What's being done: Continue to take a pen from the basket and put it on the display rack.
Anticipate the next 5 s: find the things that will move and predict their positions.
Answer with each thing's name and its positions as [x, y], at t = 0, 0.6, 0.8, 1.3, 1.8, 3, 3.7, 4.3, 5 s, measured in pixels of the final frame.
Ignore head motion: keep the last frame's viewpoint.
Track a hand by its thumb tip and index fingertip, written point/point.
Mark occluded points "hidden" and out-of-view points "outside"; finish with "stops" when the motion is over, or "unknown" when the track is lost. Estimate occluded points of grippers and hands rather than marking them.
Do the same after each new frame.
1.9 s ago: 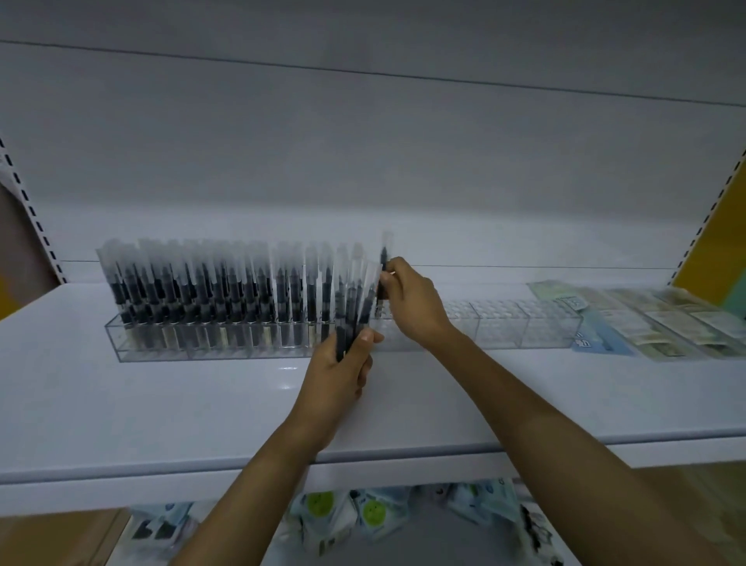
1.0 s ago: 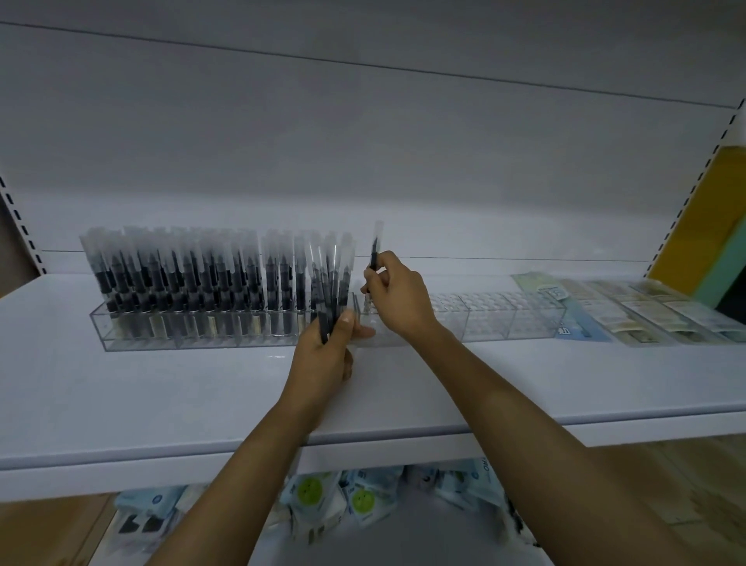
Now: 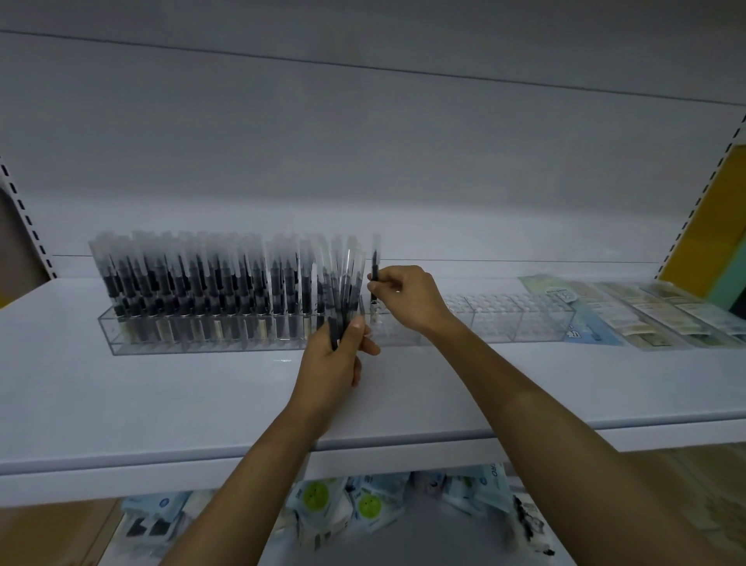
bunch of black pens: [342, 298] [343, 294] [347, 302] [349, 302] [351, 303] [351, 301] [347, 305] [348, 307] [366, 306]
black pen with clear cap: hidden hidden [364, 299] [423, 231] [384, 278] stops
black pen with clear cap: hidden hidden hidden hidden hidden [390, 287] [409, 269] [403, 280] [400, 277]
left hand: [355, 314]/[368, 332] [355, 309]/[372, 327] [360, 318]/[377, 322] [360, 315]/[375, 313] [362, 318]/[376, 315] [363, 316]/[386, 331] [361, 315]/[380, 327] [361, 317]/[379, 330] [356, 311]/[379, 334]
right hand: [371, 281]/[370, 281] [378, 288]/[374, 298] [372, 308]/[365, 311] [426, 221]/[421, 225] [379, 282]/[386, 280] [384, 292]/[380, 300] [400, 285]/[408, 279] [393, 286]/[402, 289] [364, 322]/[360, 324]

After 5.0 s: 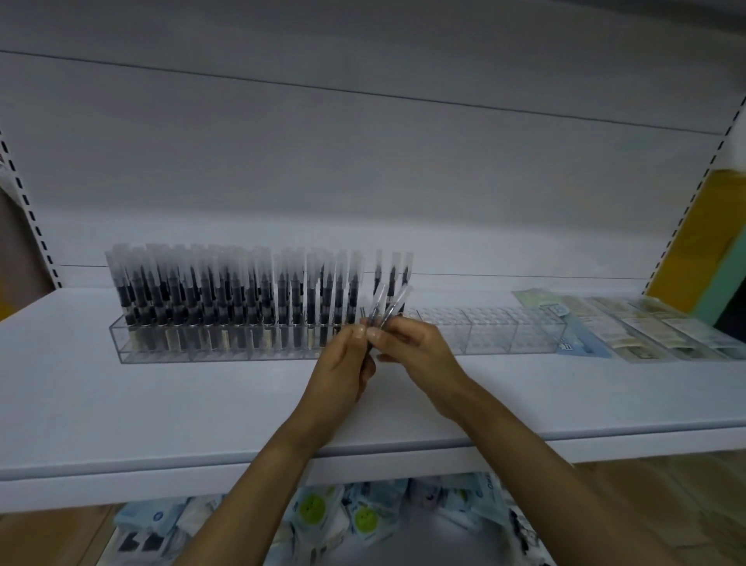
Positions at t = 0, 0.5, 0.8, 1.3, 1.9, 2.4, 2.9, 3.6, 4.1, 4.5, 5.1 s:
black pen with clear cap: [388, 315] [383, 314] [382, 315] [403, 296] [415, 285] [414, 293] stops
black pen with clear cap: hidden hidden hidden hidden [367, 313] [367, 309] [385, 309] [399, 271] [380, 296] [380, 297] [379, 315]
left hand: [362, 323]/[383, 345] [383, 339]/[398, 344] [379, 333]/[394, 343] [375, 331]/[385, 331] [369, 333]/[385, 324] [359, 329]/[368, 342] [373, 336]/[379, 340] [398, 377]/[387, 322] [402, 375]/[383, 315] [400, 373]/[379, 313] [353, 437]/[358, 398]
right hand: [368, 333]/[364, 335] [370, 324]/[371, 330] [378, 322]/[376, 341] [393, 307]/[389, 315] [412, 292]/[415, 294] [404, 304]/[415, 305] [391, 314]/[402, 313] [400, 268]/[407, 260] [379, 289]/[387, 285] [377, 296]/[388, 291] [404, 349]/[421, 360]

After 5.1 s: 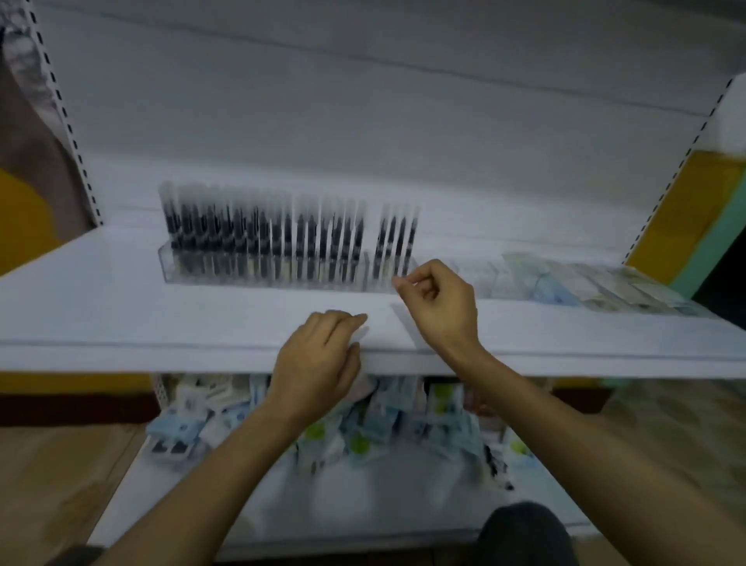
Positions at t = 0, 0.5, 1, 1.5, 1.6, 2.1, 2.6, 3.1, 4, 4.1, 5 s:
bunch of black pens: hidden hidden hidden hidden hidden outside outside outside [364, 451] [370, 437] [345, 261]
left hand: [354, 340]/[359, 313] outside/[278, 512] outside outside outside outside outside outside [297, 458]/[357, 454] [316, 432]/[362, 437] [366, 288]/[362, 304]
right hand: [397, 276]/[410, 287] outside/[385, 523] outside outside outside outside outside outside [332, 443]/[327, 449] [338, 420]/[333, 423] [370, 271]/[361, 300]

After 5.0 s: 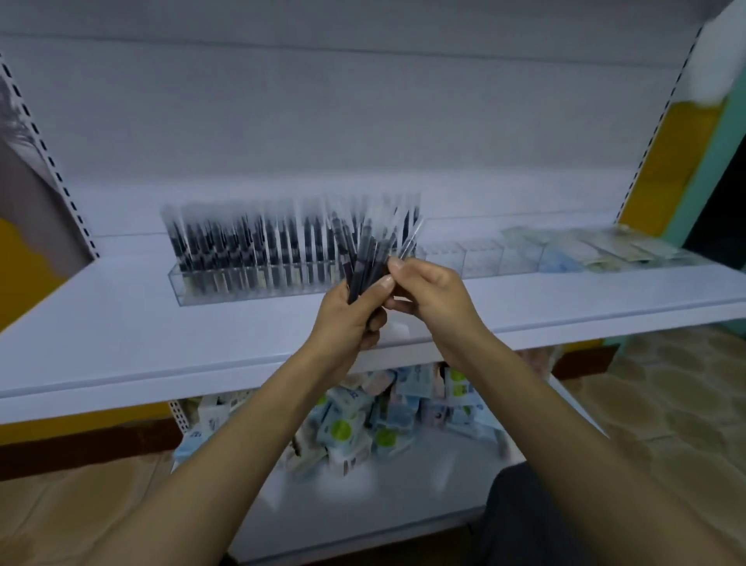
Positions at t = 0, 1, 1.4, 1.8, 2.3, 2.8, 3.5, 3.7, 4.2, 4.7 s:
black pen with clear cap: [404, 251] [423, 253] [421, 211] [409, 212] [396, 233] [398, 231] hidden hidden hidden hidden
black pen with clear cap: hidden hidden hidden hidden hidden hidden [391, 235] [389, 239] [438, 196] [430, 209]
left hand: [389, 278]/[388, 294] [386, 260]/[382, 275] [388, 260]/[384, 270] [384, 261]/[378, 273] [383, 259]/[377, 275] [383, 258]/[379, 271] [383, 262]/[379, 266] [384, 258]/[380, 263] [372, 254]/[379, 269] [375, 260]/[380, 271]
right hand: [391, 261]/[384, 290] [425, 252]/[422, 243] [422, 215]/[426, 206] [410, 216]/[414, 205] [392, 238]/[399, 237] [396, 236]/[399, 234] [386, 230]/[392, 258] [386, 231]/[392, 253] [437, 198]/[437, 184] [428, 213]/[434, 201]

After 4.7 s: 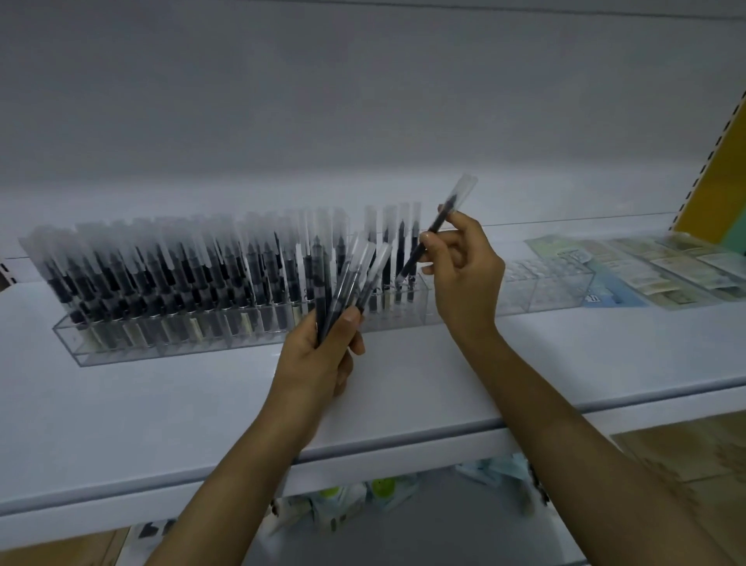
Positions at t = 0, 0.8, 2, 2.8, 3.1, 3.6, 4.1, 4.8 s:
black pen with clear cap: [435, 228] [413, 245] [399, 258] hidden hidden hidden hidden hidden
black pen with clear cap: hidden hidden hidden [383, 277] [392, 268] [460, 226] [417, 258] [416, 260]
left hand: [351, 309]/[358, 325] [352, 310]/[359, 324] [354, 309]/[360, 326] [359, 314]/[361, 311] [347, 307]/[353, 308] [351, 311]/[354, 321] [352, 311]/[355, 326] [353, 310]/[352, 328]
right hand: [431, 234]/[440, 215] [401, 252]/[414, 252] [397, 255]/[410, 249] [364, 282]/[374, 307] [382, 273]/[369, 253] [453, 233]/[473, 211] [413, 260]/[422, 255] [423, 253]/[436, 247]

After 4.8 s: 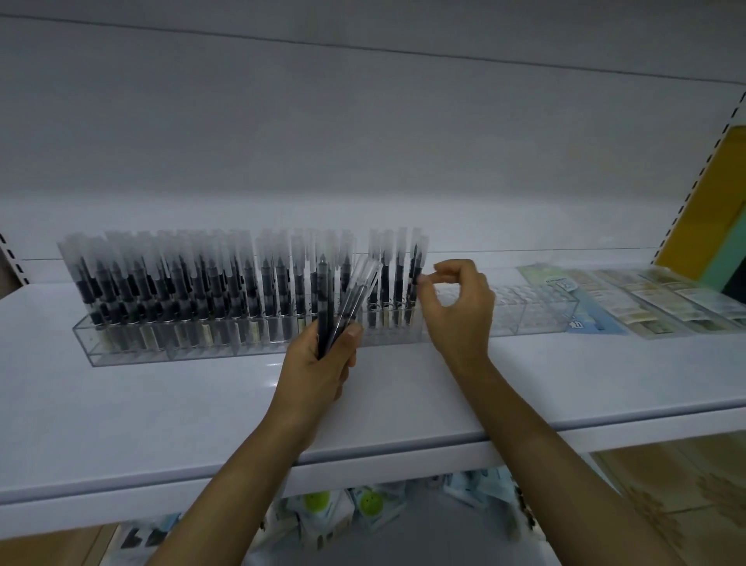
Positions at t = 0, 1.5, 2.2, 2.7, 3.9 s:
black pen with clear cap: hidden [394, 263] [379, 284] [380, 284] hidden
left hand: [355, 323]/[354, 341] [335, 312]/[354, 334] [339, 313]/[355, 336] [343, 315]/[356, 336] [349, 319]/[363, 335]
right hand: [422, 274]/[433, 269] [392, 269]/[393, 268] [380, 291]/[384, 286] [385, 296]/[384, 293] [370, 308]/[369, 308]

